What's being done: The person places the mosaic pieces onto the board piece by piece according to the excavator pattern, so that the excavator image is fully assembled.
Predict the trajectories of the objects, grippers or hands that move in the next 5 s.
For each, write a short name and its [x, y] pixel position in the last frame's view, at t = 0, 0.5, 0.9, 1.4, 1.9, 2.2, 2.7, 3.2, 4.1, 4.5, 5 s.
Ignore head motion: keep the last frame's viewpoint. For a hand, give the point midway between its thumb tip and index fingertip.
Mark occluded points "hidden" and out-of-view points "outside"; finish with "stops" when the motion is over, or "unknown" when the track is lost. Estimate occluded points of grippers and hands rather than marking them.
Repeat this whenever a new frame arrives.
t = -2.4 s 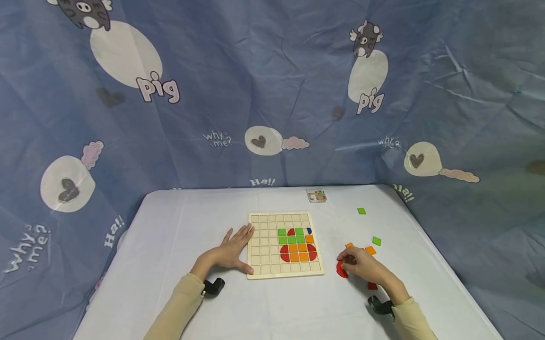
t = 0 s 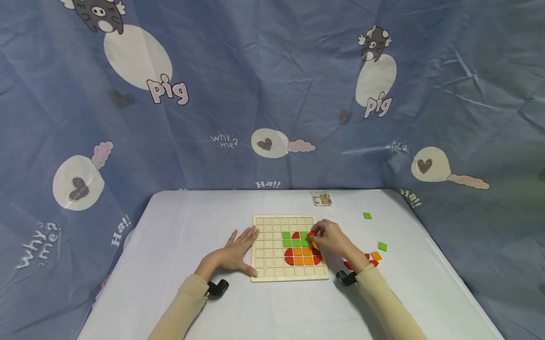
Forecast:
red quarter-circle tile: [312, 236] [288, 227] stops
orange square tile: [355, 251] [355, 251] [355, 251] [355, 251] [355, 251] [355, 250] [356, 250] [356, 251] [301, 226] [294, 227] [294, 228]
right hand: [305, 235] [282, 228] [280, 228] [280, 229] [287, 226] [312, 235] [349, 251] [348, 252] [294, 228] [286, 228] [288, 228]

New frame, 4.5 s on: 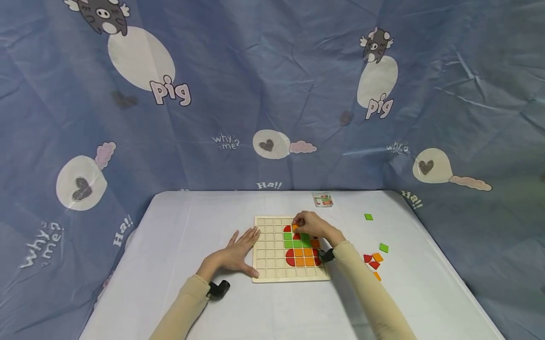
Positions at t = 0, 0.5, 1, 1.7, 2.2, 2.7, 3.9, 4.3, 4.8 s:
red quarter-circle tile: hidden hidden hidden [351, 265] [350, 257] [346, 252] [340, 244] [318, 229] [306, 227]
right hand: [287, 228] [289, 228] [297, 228] [343, 265] [343, 259] [341, 246] [331, 247] [310, 231] [297, 228]

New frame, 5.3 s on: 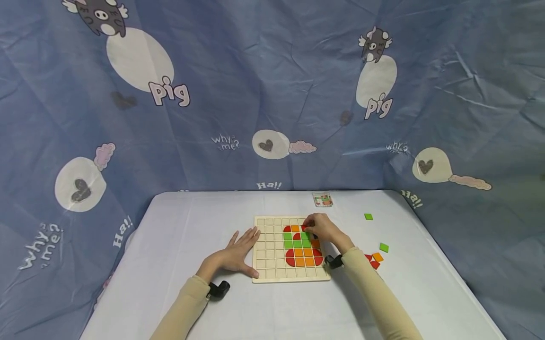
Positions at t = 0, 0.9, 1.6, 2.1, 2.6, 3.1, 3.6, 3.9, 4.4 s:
orange square tile: [377, 257] [377, 257] [377, 257] [377, 257] [372, 251] [321, 238] [285, 238] [280, 238] [278, 236]
right hand: [298, 228] [325, 231] [378, 253] [372, 258] [365, 252] [316, 240] [280, 239] [274, 239] [272, 238]

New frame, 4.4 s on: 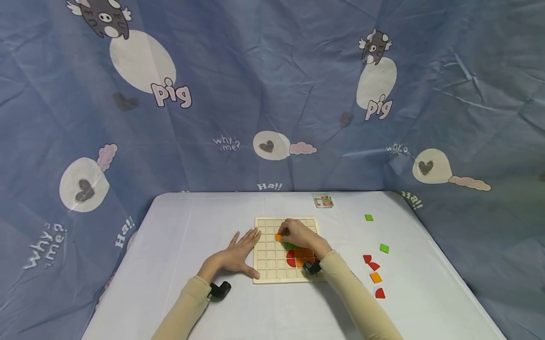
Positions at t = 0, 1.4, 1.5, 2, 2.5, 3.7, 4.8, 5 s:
green square tile: [384, 248] [384, 248] [384, 248] [381, 248] [330, 235] [270, 236] stops
right hand: [273, 238] [365, 243] [371, 246] [373, 250] [323, 235] [263, 237] [302, 240] [326, 248]

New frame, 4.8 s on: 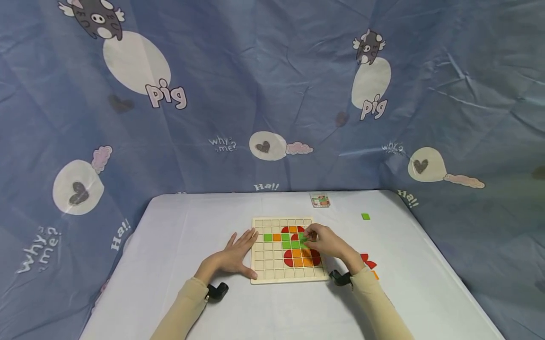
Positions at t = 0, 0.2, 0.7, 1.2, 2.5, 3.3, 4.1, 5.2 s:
red quarter-circle tile: [364, 257] [365, 257] [365, 256] [357, 253] [349, 250] [312, 238] [261, 238] [260, 238]
right hand: [299, 240] [323, 248] [359, 258] [350, 255] [343, 251] [306, 239] [256, 238] [258, 236]

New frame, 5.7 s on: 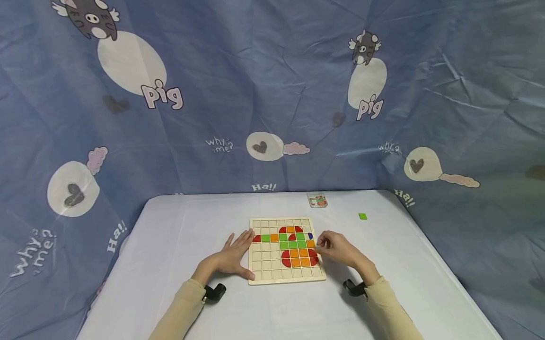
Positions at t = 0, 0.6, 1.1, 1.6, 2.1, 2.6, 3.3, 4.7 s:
green square tile: [363, 216] [363, 216] [363, 216] [362, 215] [363, 217] [348, 217] [276, 244] [256, 247]
right hand: [312, 249] [359, 262] [362, 222] [358, 217] [358, 220] [341, 219] [270, 245] [251, 247]

